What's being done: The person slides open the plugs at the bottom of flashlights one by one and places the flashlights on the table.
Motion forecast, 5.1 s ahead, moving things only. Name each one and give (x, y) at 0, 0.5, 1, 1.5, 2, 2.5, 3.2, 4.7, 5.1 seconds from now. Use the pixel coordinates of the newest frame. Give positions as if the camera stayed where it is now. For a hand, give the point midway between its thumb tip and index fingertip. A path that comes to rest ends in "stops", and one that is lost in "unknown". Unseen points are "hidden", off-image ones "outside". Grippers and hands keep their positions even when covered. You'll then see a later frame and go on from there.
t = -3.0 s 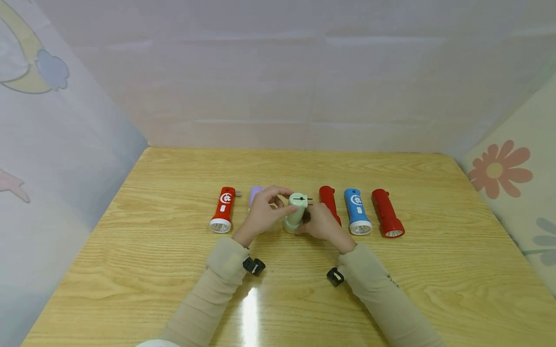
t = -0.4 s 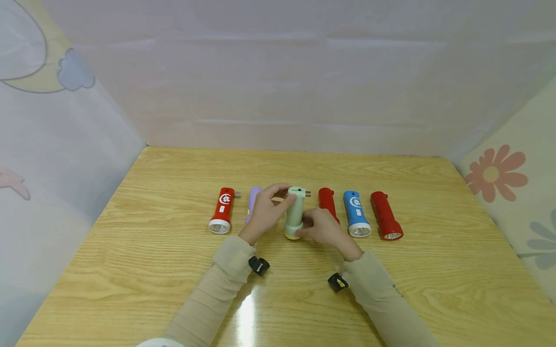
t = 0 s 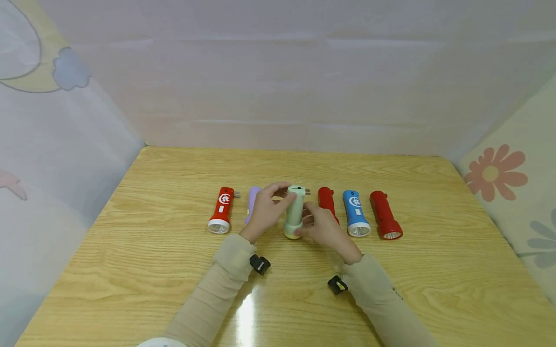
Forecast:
right hand: (301, 221) (302, 218) (302, 218) (301, 216) (301, 214) stops

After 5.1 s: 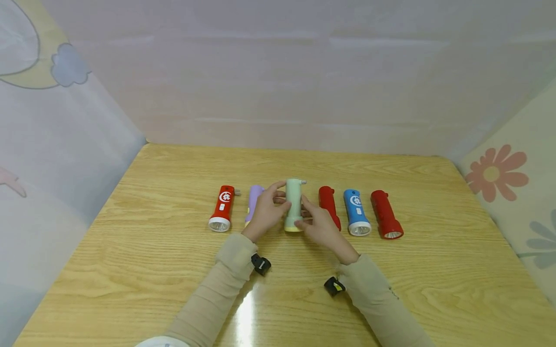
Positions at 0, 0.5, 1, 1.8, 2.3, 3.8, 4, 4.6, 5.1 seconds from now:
right hand: (303, 209) (304, 210) (303, 209) (303, 209) (303, 209) (302, 210) (302, 210) (306, 210) (316, 212)

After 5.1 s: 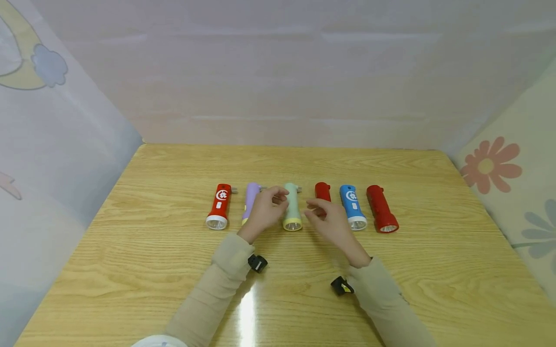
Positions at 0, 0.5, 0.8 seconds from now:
right hand: (312, 208) (323, 216) (329, 217)

